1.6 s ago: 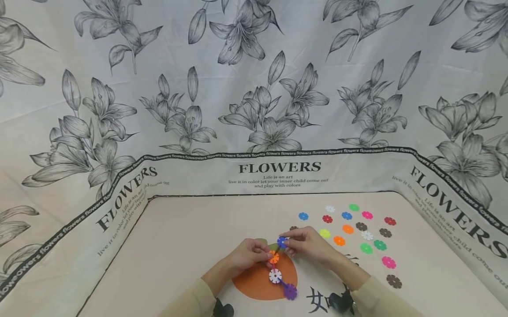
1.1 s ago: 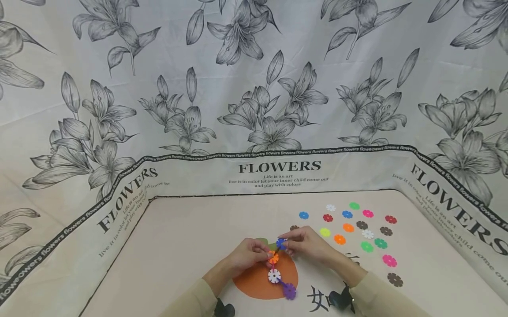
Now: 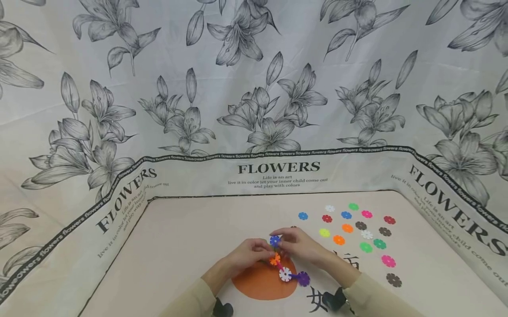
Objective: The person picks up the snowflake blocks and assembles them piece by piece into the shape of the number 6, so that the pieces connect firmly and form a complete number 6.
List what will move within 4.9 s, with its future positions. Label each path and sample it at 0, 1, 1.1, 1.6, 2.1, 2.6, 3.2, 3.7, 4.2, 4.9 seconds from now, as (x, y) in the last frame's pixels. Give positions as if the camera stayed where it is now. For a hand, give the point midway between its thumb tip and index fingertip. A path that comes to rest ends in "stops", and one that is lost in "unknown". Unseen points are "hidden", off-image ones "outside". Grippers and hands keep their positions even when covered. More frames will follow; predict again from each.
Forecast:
light green snowflake block: (365, 247) (365, 247) (365, 247) (365, 247) (365, 247) (366, 245) (351, 245) (313, 239) (289, 241) (280, 245)
right hand: (283, 239) (301, 241) (308, 240) (353, 242) (373, 247) (373, 245) (358, 245) (321, 240) (298, 243) (290, 244)

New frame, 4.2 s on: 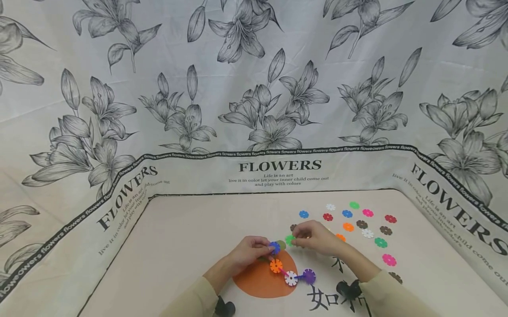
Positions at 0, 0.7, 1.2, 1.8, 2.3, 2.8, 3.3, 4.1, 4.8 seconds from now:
light green snowflake block: (290, 240) (281, 243) stops
right hand: (299, 241) (291, 242) (288, 243) (288, 245) (286, 246) (302, 243) (338, 240) (347, 238) (345, 239)

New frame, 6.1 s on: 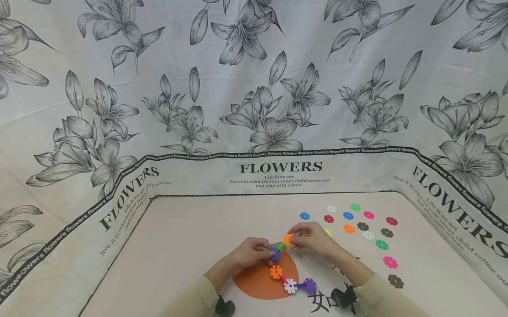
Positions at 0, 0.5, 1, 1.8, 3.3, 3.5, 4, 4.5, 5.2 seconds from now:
light green snowflake block: (279, 247) (279, 248) (277, 251) (276, 255) stops
orange snowflake block: (289, 240) (286, 241) (284, 245) (279, 246) stops
orange snowflake block: (349, 229) (349, 229) (349, 229) (349, 229) (349, 229) (350, 228) (350, 228) (328, 231) (291, 242)
right hand: (296, 236) (293, 237) (292, 241) (289, 241) (355, 227) (356, 228) (358, 228) (337, 231) (300, 242)

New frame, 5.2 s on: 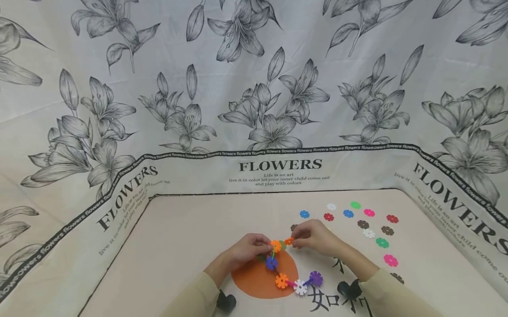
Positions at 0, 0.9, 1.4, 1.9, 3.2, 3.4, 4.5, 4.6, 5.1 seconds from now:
orange snowflake block: (290, 241) (278, 243) stops
brown snowflake block: (294, 227) (294, 227) (294, 227) (294, 227) (296, 228) (297, 233) (287, 238) stops
right hand: (299, 241) (292, 245) (289, 246) (300, 232) (303, 229) (302, 232) (295, 238) stops

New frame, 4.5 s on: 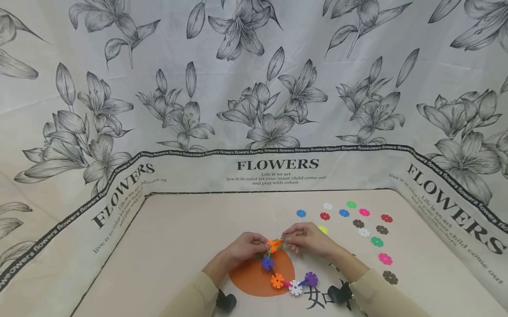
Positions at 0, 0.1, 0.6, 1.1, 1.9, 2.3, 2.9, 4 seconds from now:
light green snowflake block: (270, 255) (269, 256) (268, 254) (272, 258) (274, 272) stops
orange snowflake block: (272, 247) (272, 247) (271, 247) (274, 250) (270, 263) stops
orange snowflake block: (276, 242) (276, 242) (275, 242) (277, 244) (271, 254) stops
brown snowflake block: (285, 237) (285, 237) (283, 239) (283, 237) (274, 244) stops
red snowflake block: (325, 216) (325, 216) (325, 216) (325, 216) (325, 216) (325, 216) (325, 216) (314, 223)
right hand: (292, 237) (291, 237) (290, 237) (291, 236) (282, 243) (303, 232) (336, 212) (321, 225)

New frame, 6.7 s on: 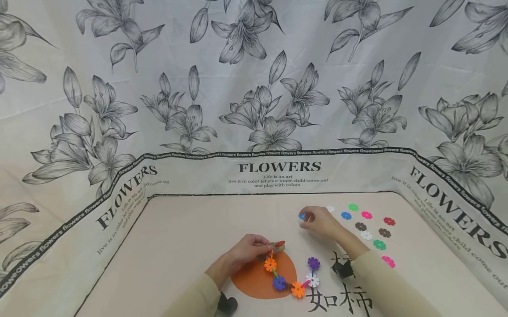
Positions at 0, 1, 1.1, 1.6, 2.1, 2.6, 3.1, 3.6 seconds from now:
light blue snowflake block: (302, 216) (303, 219) (304, 220) (301, 232) (294, 238) (290, 240) (288, 238) (286, 241)
right hand: (307, 220) (312, 218) (312, 219) (309, 230) (303, 238) (298, 240) (296, 238) (296, 243)

